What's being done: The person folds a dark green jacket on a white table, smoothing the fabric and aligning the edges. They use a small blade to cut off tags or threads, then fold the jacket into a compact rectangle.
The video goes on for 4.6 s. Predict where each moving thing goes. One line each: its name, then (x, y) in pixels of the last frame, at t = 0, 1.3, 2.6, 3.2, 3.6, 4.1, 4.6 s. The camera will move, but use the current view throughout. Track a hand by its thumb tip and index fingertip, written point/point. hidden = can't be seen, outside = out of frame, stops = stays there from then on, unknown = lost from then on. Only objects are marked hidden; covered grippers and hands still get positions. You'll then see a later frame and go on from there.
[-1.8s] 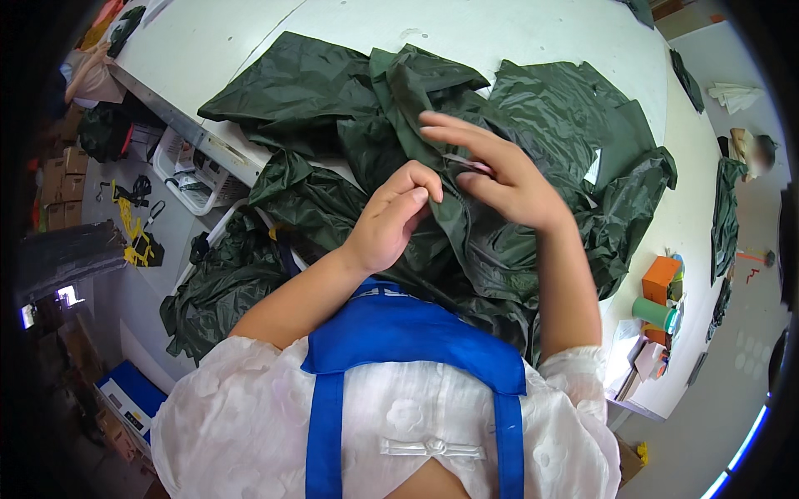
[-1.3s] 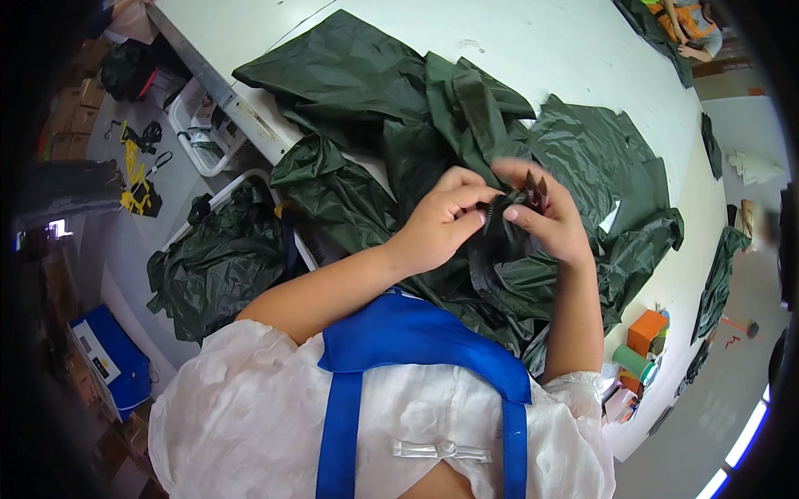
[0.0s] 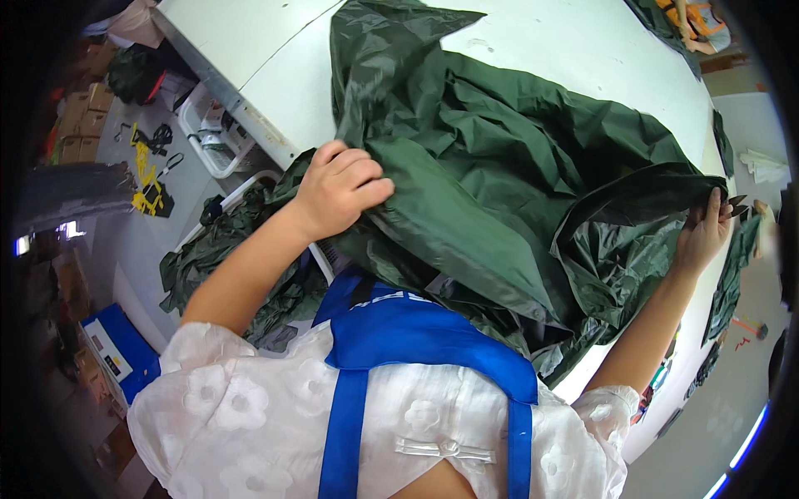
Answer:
dark green jacket: (499, 187) (468, 193) (474, 182) (480, 191) (502, 190) (542, 247) (533, 247)
small metal thread snips: (730, 206) (443, 200) (477, 201) (506, 226) (512, 223) hidden hidden
left hand: (369, 191)/(384, 183) (418, 205)/(414, 197) (415, 186)/(411, 180) (444, 209)/(450, 208) (460, 247)/(464, 243) (380, 100)/(398, 100) (364, 10)/(387, 10)
right hand: (714, 192)/(714, 190) (429, 212)/(436, 208) (451, 216)/(450, 208) (482, 229)/(491, 225) (495, 216)/(501, 215) (620, 310)/(630, 310) (587, 357)/(596, 352)

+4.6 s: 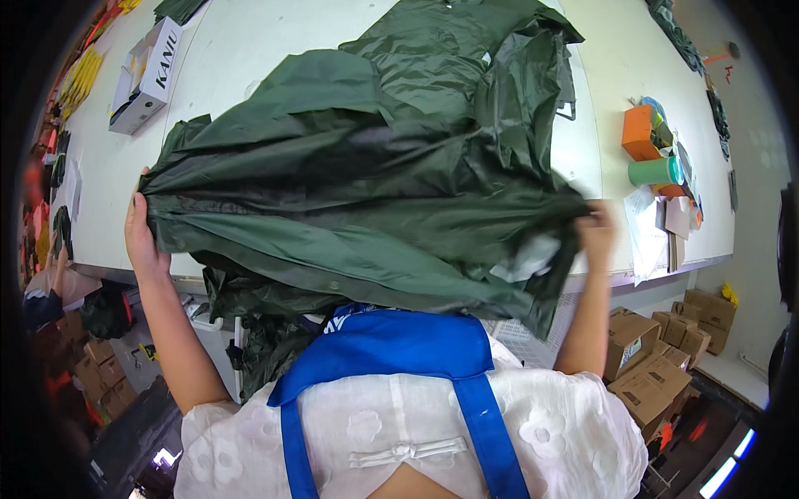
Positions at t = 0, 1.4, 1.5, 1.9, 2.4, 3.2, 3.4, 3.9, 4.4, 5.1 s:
dark green jacket: (375, 200) (301, 219) (311, 208) (366, 179) (370, 189) (364, 179) (356, 179) (366, 191) (362, 186) (346, 198)
small metal thread snips: hidden (349, 179) (397, 173) (576, 246) (523, 244) (511, 224) (516, 220) (470, 210) (418, 200) (464, 194)
left hand: (138, 192)/(151, 170) (127, 153)/(131, 120) (122, 137)/(127, 105) (91, 139)/(98, 127) (355, 212)/(364, 195) (406, 223)/(399, 214) (402, 224)/(395, 211) (306, 221)/(305, 213) (312, 220)/(305, 215) (260, 251)/(258, 245)
right hand: (579, 220)/(584, 206) (342, 190)/(361, 189) (395, 191)/(419, 190) (562, 251)/(564, 258) (505, 254)/(521, 232) (496, 228)/(513, 231) (503, 225)/(520, 227) (445, 197)/(445, 189) (411, 214)/(418, 206) (452, 206)/(458, 198)

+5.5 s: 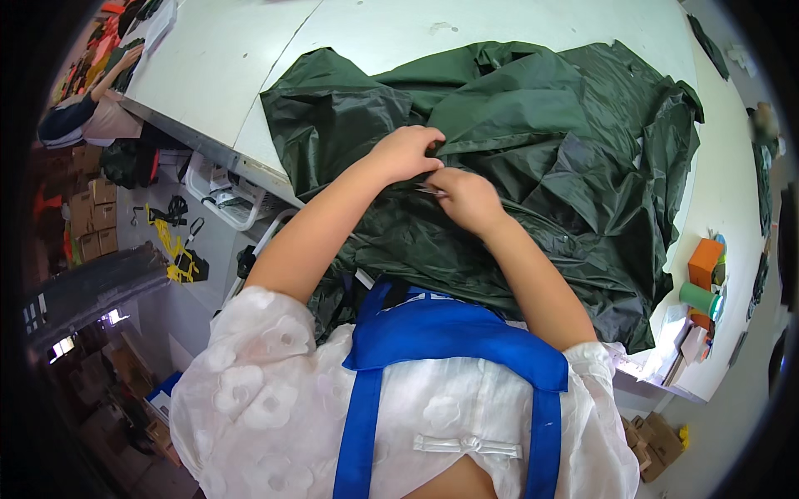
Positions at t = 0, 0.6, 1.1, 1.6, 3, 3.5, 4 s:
dark green jacket: (499, 181) (483, 176) (480, 173) (484, 178) (494, 177) (495, 177) (456, 198)
small metal thread snips: (432, 191) (433, 219) (416, 206) (399, 229) hidden hidden hidden
left hand: (432, 162)/(434, 142) (395, 180)/(399, 172) (366, 213)/(367, 210) (439, 142)/(432, 135) (456, 172)/(453, 131) (354, 53)/(374, 46) (286, 166)/(300, 163)
right hand: (443, 198)/(436, 186) (433, 216)/(421, 205) (410, 211)/(411, 190) (405, 229)/(397, 214) (571, 191)/(575, 183) (678, 200)/(676, 197) (684, 290)/(679, 295)

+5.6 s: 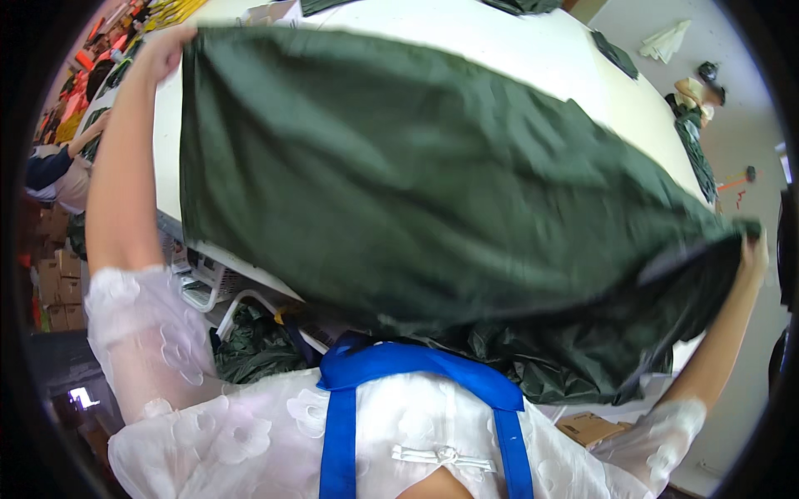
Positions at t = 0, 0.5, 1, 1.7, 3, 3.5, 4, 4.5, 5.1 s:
dark green jacket: (431, 200) (594, 152) (482, 254) (440, 228) (443, 177) (457, 186) (452, 205) (449, 204) (500, 201)
right hand: (762, 235)/(758, 233) (762, 285)/(761, 268) (539, 264)/(535, 236) (628, 274)/(625, 273) (615, 291)/(621, 282) (624, 252)/(633, 240) (581, 311)/(577, 300) (566, 341)/(566, 324) (584, 305)/(595, 285)

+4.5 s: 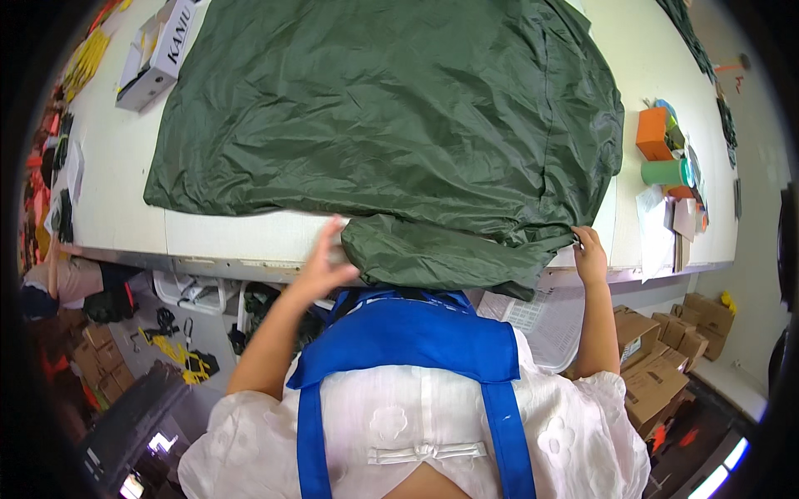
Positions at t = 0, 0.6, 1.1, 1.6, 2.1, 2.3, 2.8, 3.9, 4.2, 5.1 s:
dark green jacket: (393, 125) (447, 105) (456, 113) (462, 125) (447, 131) (444, 130) (415, 145) (396, 180) (403, 152) (416, 144)
small metal thread snips: hidden (601, 199) (559, 201) (495, 207) (495, 215) (495, 218) (495, 226) (533, 193) (541, 186) (516, 237)
left hand: (350, 259)/(338, 220) (391, 172)/(387, 153) (464, 258)/(469, 253) (421, 182)/(386, 162) (389, 127)/(370, 101) (359, 143)/(364, 127) (320, 232)/(313, 227) (336, 261)/(338, 249) (296, 246)/(296, 231) (285, 168)/(278, 160)
right hand: (580, 246)/(576, 227) (593, 202)/(600, 176) (611, 178)/(610, 174) (480, 211)/(476, 191) (607, 179)/(603, 160) (622, 184)/(621, 173) (495, 217)/(485, 200) (446, 266)/(439, 227) (542, 182)/(539, 158) (512, 240)/(520, 210)

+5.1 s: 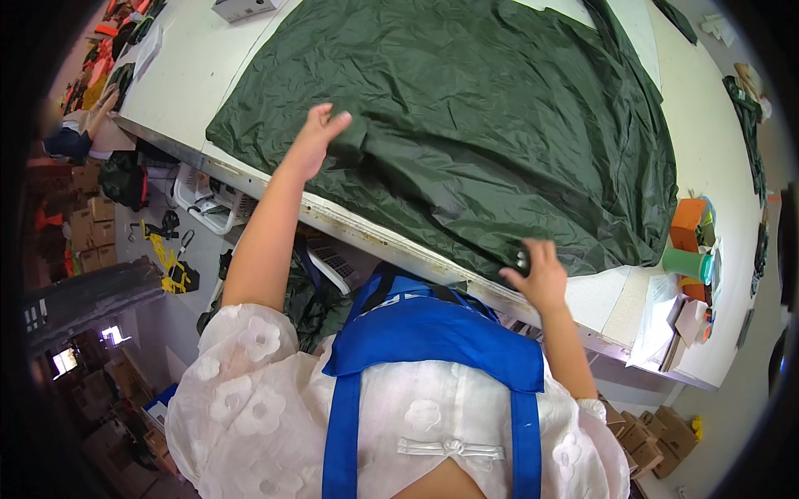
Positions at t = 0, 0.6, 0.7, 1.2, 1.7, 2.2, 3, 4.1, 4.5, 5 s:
dark green jacket: (462, 137) (460, 139) (463, 141) (455, 128) (471, 132) (420, 123) (396, 131) (482, 151) (450, 151) (454, 141)
small metal thread snips: (521, 259) (555, 249) (560, 248) (581, 241) (604, 269) (626, 299) (626, 299) hidden hidden hidden
left hand: (341, 111)/(337, 105) (342, 144)/(342, 113) (346, 161)/(348, 122) (340, 131)/(341, 132) (318, 131)/(305, 111) (263, 177)/(248, 166) (199, 165)/(192, 157) (407, 160)/(426, 137) (372, 184)/(390, 159) (565, 159)/(584, 132)
right hand: (516, 264)/(534, 237) (535, 284)/(527, 260) (540, 267)/(540, 244) (582, 237)/(595, 221) (624, 281)/(642, 282) (519, 261)/(535, 234) (554, 307)/(556, 291) (604, 285)/(606, 289) (616, 257)/(618, 265) (616, 74)/(632, 76)

